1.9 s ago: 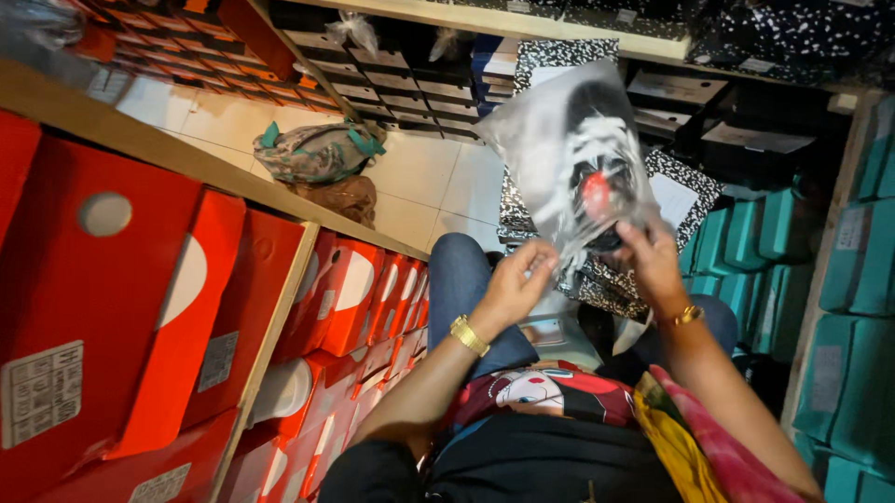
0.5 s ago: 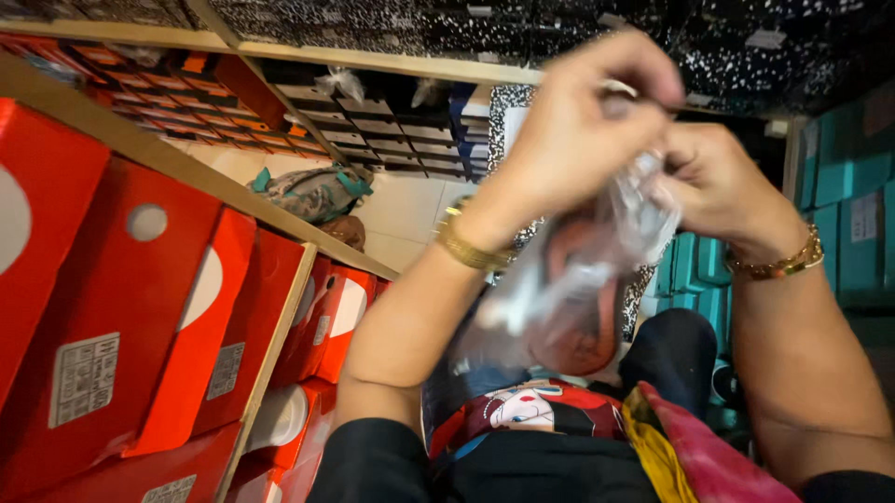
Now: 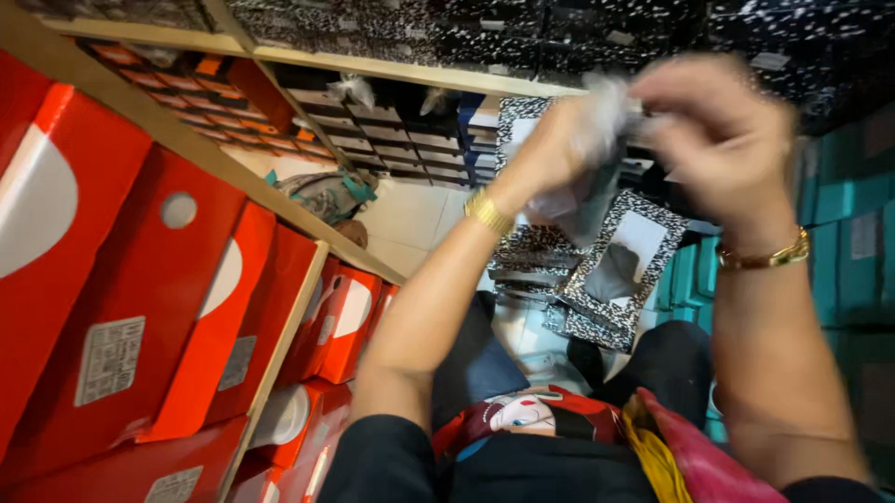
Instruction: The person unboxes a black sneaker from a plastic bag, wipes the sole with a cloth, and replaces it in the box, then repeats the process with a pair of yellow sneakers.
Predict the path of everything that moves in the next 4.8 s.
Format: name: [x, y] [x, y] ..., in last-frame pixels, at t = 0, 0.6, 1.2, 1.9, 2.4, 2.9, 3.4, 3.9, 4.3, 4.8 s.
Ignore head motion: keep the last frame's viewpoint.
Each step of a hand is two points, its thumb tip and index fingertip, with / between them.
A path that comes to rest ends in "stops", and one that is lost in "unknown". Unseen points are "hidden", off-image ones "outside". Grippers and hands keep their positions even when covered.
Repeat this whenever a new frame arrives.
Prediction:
black sneaker in clear plastic bag: [585, 175] [607, 137] [544, 185] [544, 179] [538, 156] [527, 132] [522, 153] [548, 156] [548, 157] [546, 166]
left hand: [611, 128]/[613, 136] [723, 4]/[723, 9] [572, 256]/[584, 266] [572, 272]/[566, 270] [533, 228]/[534, 220] [557, 173]/[544, 173] [500, 176]/[513, 163] [555, 227]/[549, 223] [558, 227]/[549, 224] [540, 222]/[530, 222]
right hand: [650, 136]/[642, 106] [656, 28]/[649, 32] [573, 327]/[571, 307] [554, 294]/[538, 289] [557, 244]/[555, 240] [547, 145]/[541, 148] [496, 135]/[490, 122] [551, 227]/[550, 215] [562, 235]/[565, 230] [559, 259]/[560, 253]

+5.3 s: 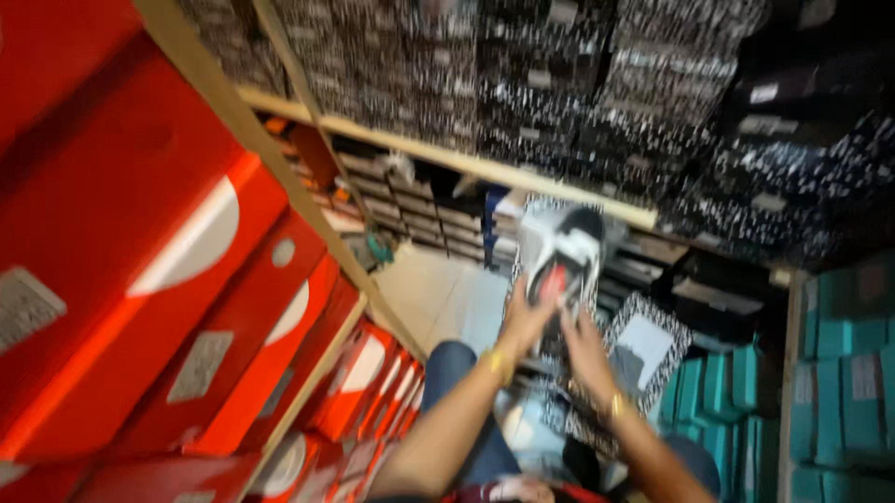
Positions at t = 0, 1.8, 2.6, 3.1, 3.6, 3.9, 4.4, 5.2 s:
black-and-white speckled shoebox: [538, 265] [538, 265] [533, 251] [516, 254] stops
white Vans-printed tissue paper: hidden hidden [559, 259] [559, 259] [539, 254] [501, 238] [513, 245] [513, 243]
left hand: [568, 305]/[533, 280] [596, 184]/[544, 162] [462, 265]/[490, 270] [525, 407]/[521, 401] [512, 282]/[508, 275] [500, 291]/[485, 271] [526, 297]/[522, 281] [562, 262]/[561, 245]
right hand: [562, 316]/[576, 303] [638, 404]/[642, 385] [528, 323]/[563, 280] [525, 311]/[516, 297] [572, 330]/[575, 318] [544, 314]/[555, 293] [580, 313]/[579, 301] [538, 355]/[546, 322]

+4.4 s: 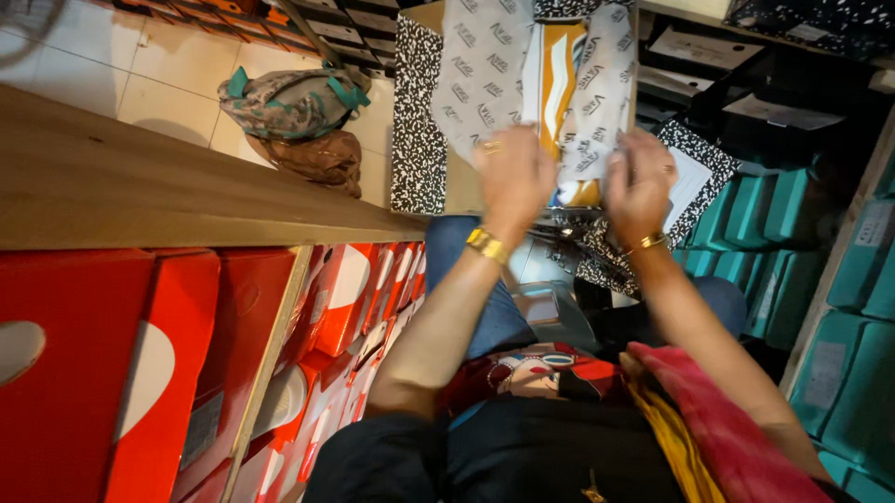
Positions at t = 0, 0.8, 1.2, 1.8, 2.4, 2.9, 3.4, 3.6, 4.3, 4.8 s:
white Vans-printed tissue paper: [524, 84] [521, 76] [531, 61] [544, 80] [537, 66] [544, 73] stops
yellow sneaker with white laces: [557, 84] [557, 84] [557, 84] [576, 131] [580, 121] [673, 87] [754, 160] [781, 159] [712, 110] [699, 86]
left hand: [542, 155]/[536, 133] [588, 88]/[588, 60] [554, 113]/[592, 76] [595, 78]/[587, 44] [616, 35]/[609, 34] outside [573, 151]/[557, 142] [622, 175]/[610, 173] [610, 139]/[621, 128] [577, 99]/[613, 104]
right hand: [613, 164]/[612, 149] [556, 219]/[565, 177] [551, 225]/[561, 187] [561, 243]/[568, 215] [552, 230]/[565, 207] [553, 234]/[563, 199] [757, 167]/[727, 164] [773, 168]/[775, 130] [704, 183]/[708, 202] [636, 226]/[651, 216]

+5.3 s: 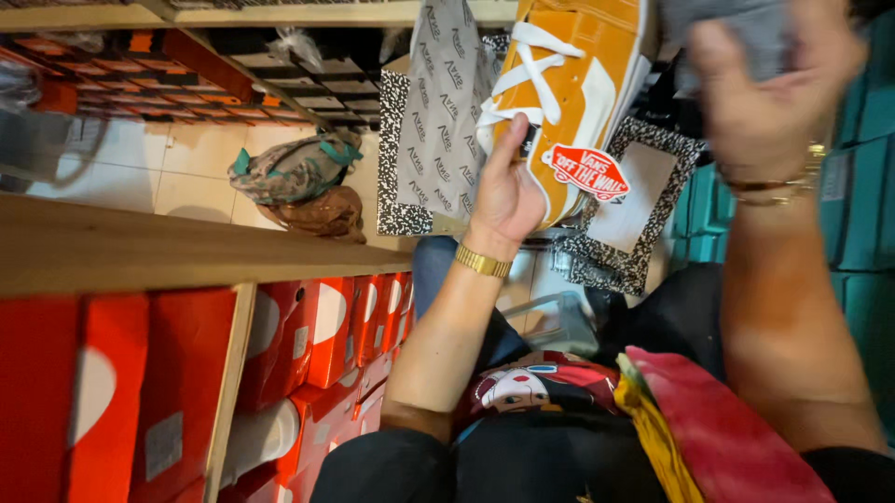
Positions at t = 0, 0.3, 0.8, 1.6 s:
yellow sneaker with white laces: [571, 95] [483, 59] [495, 45] [506, 41]
grey cloth: [734, 35] [786, 55] outside [591, 37]
left hand: [522, 127]/[550, 97] [379, 129]/[431, 57] [434, 142]/[500, 68] [440, 117]/[507, 65]
right hand: [717, 39]/outside [872, 102]/outside [572, 93]/[582, 6] [565, 115]/[540, 64]

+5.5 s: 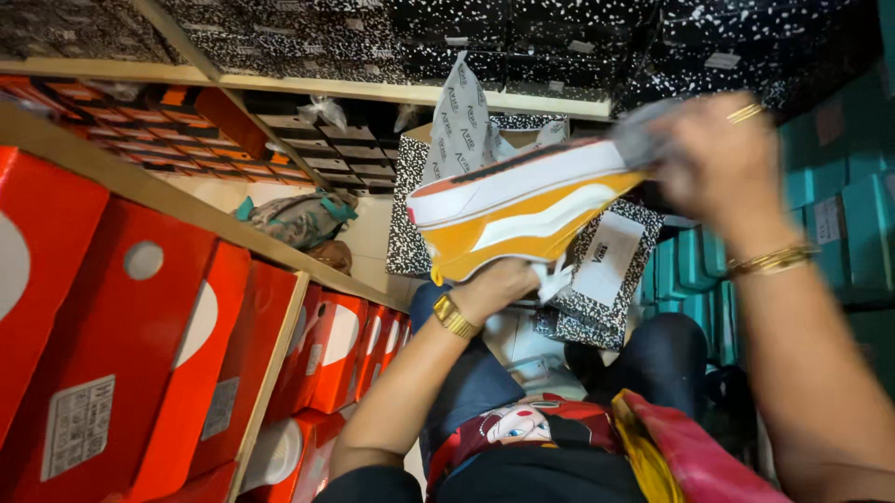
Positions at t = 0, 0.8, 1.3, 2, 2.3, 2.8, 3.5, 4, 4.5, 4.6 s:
yellow sneaker with white laces: [524, 212] [550, 220] [511, 225] [563, 199] [579, 142] [533, 130] [568, 155] [513, 209] [561, 145] [551, 129]
grey cloth: [646, 134] [709, 135] [594, 125] [710, 65] [678, 104] [628, 166] [690, 112] [591, 89] [673, 99] [624, 164]
left hand: [541, 252]/[560, 228] [555, 289]/[559, 242] [513, 234]/[542, 217] [548, 250]/[547, 228] [517, 209]/[522, 178] [494, 187]/[495, 151] [547, 207]/[548, 195] [566, 239]/[561, 204] [531, 187]/[527, 171] [510, 170]/[509, 167]
right hand: [669, 145]/[642, 151] [701, 141]/[709, 126] [582, 166]/[577, 144] [720, 60]/[722, 45] [618, 205]/[616, 184] [633, 177]/[638, 160] [689, 146]/[699, 108] [621, 134]/[594, 122] [676, 147]/[680, 107] [620, 202]/[627, 172]

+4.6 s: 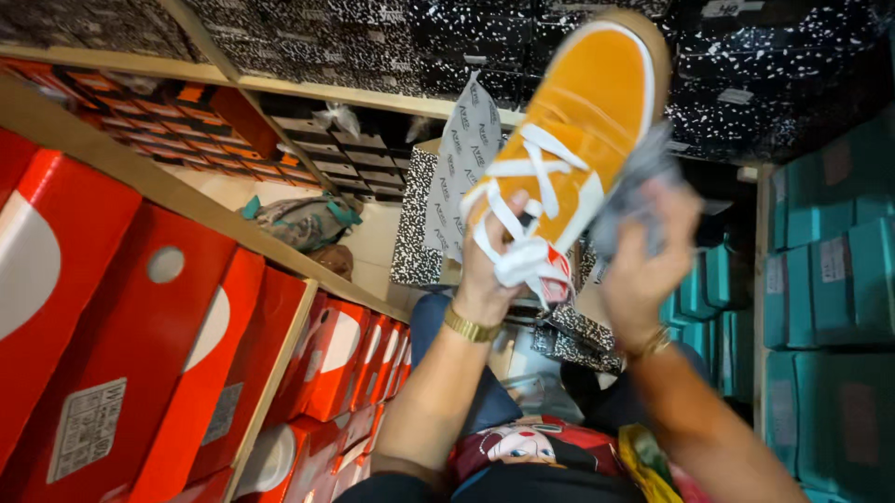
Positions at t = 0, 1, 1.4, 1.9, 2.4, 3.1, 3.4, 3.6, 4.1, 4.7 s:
white Vans-printed tissue paper: [466, 161] [466, 161] [466, 161] [466, 161] [466, 161] [466, 161] [466, 161] [466, 161] [466, 161] [508, 191]
yellow sneaker with white laces: [566, 156] [536, 163] [600, 181] [543, 174] [604, 192] [506, 242] [515, 242] [515, 250] [665, 285] [684, 322]
grey cloth: [636, 196] [605, 297] [664, 258] [637, 197] [708, 191] [593, 264] [638, 293] [610, 280] [600, 268] [600, 268]
left hand: [524, 194]/[522, 191] [534, 186]/[533, 195] [631, 227]/[629, 206] [600, 234]/[593, 210] [576, 174]/[593, 158] [437, 197]/[482, 197] [455, 204]/[496, 209] [485, 237]/[504, 244] [658, 405]/[634, 393] [526, 237]/[528, 239]
right hand: [629, 233]/[639, 204] [613, 301]/[610, 281] [689, 228]/[675, 216] [643, 228]/[634, 187] [704, 229]/[707, 196] [603, 282]/[590, 260] [640, 292]/[642, 270] [613, 273]/[623, 260] [688, 335]/[657, 322] [727, 333]/[706, 310]

